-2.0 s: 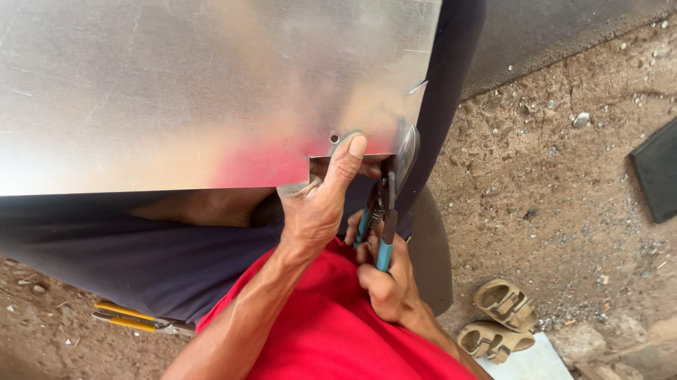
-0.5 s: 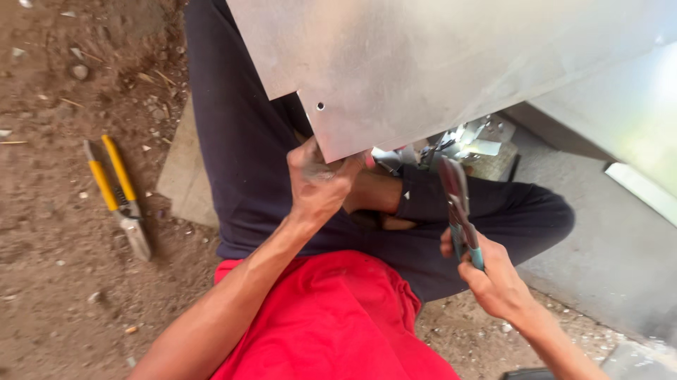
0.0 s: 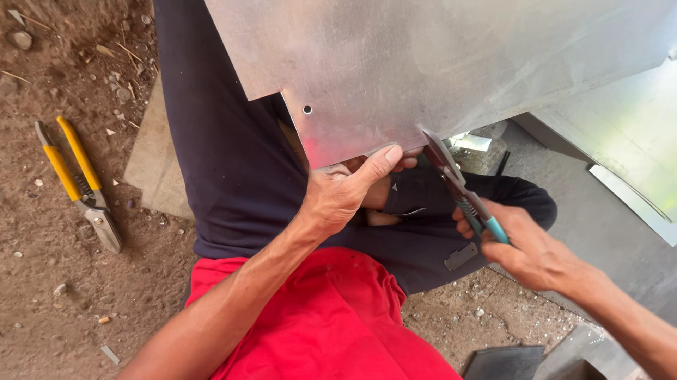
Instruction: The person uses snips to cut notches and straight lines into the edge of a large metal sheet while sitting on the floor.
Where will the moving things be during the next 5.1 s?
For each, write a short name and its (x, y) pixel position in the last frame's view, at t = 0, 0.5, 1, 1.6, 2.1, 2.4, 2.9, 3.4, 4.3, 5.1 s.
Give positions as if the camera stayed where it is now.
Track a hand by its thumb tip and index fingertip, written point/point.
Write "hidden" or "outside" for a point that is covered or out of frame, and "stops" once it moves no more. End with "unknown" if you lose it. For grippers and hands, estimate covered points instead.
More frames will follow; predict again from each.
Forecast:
large metal sheet: (413, 61) (415, 64) (397, 65) (415, 61) (400, 71) (427, 70) (437, 74) (414, 86) (434, 80) outside
teal-handled snips: (463, 192) (449, 203) (444, 187) (449, 185) (397, 196) (446, 187) (386, 204) (411, 282) (430, 335) (430, 335)
left hand: (391, 154)/(401, 149) (401, 152)/(406, 144) (393, 148)/(393, 141) (385, 144)/(386, 136) (395, 145)/(392, 137) (369, 147)/(368, 138) (364, 147)/(361, 141) (432, 156)/(415, 152) (460, 184)/(445, 168) (454, 186)/(441, 184)
right hand: (488, 248)/(464, 218) (444, 271)/(426, 230) (439, 237)/(433, 224) (478, 237)/(466, 225) (372, 264)/(364, 231) (448, 241)/(448, 218) (390, 259)/(377, 233) (423, 309)/(426, 297) (435, 249)/(435, 242) (425, 206)/(433, 189)

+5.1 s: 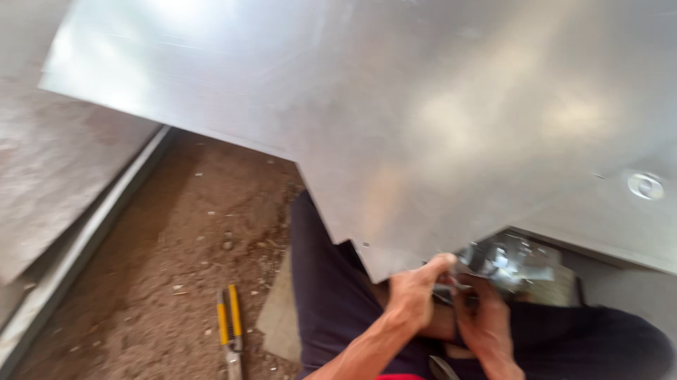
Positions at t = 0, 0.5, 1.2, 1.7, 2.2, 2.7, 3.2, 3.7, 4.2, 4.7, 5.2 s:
large metal sheet: (455, 111) (444, 126) (447, 129) (538, 151) (641, 198) outside (527, 154) (467, 169) (478, 156) (460, 106) (492, 149)
small notched metal gauge plate: (526, 367) (526, 367) (526, 367) (526, 367) (526, 367) (526, 367) (524, 362) (522, 358) (520, 353) (564, 304) (577, 273)
left hand: (451, 254)/(448, 258) (436, 253)/(432, 248) (311, 188)/(326, 191) (548, 353)/(545, 349) (444, 99)/(424, 92) (570, 71)/(554, 75) (447, 161)/(439, 177) (327, 190)/(328, 198) (451, 276)/(482, 242) (459, 300)/(516, 282) (478, 308)/(521, 271)
right hand: (456, 289)/(461, 274) (460, 291)/(458, 281) (437, 269)/(436, 267) (440, 328)/(424, 319) (451, 248)/(446, 257) outside outside outside (510, 350)/(526, 361) (567, 317)/(572, 305) (596, 297)/(584, 284)

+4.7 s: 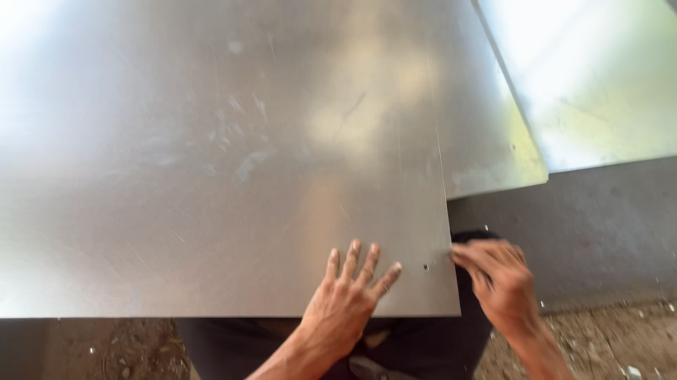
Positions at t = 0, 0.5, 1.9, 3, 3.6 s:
large metal sheet: (222, 158) (283, 179) (330, 199) stops
small notched metal gauge plate: (449, 254) (444, 222) (400, 299) (482, 293) (409, 340)
left hand: (369, 310)/(402, 263) (387, 309)/(400, 249) (391, 287)/(436, 237) (367, 264)/(423, 231) (343, 361)/(345, 350)
right hand: (458, 262)/(456, 250) (468, 231)/(453, 226) (417, 303)/(421, 303) (481, 286)/(483, 276) (421, 331)/(429, 316)

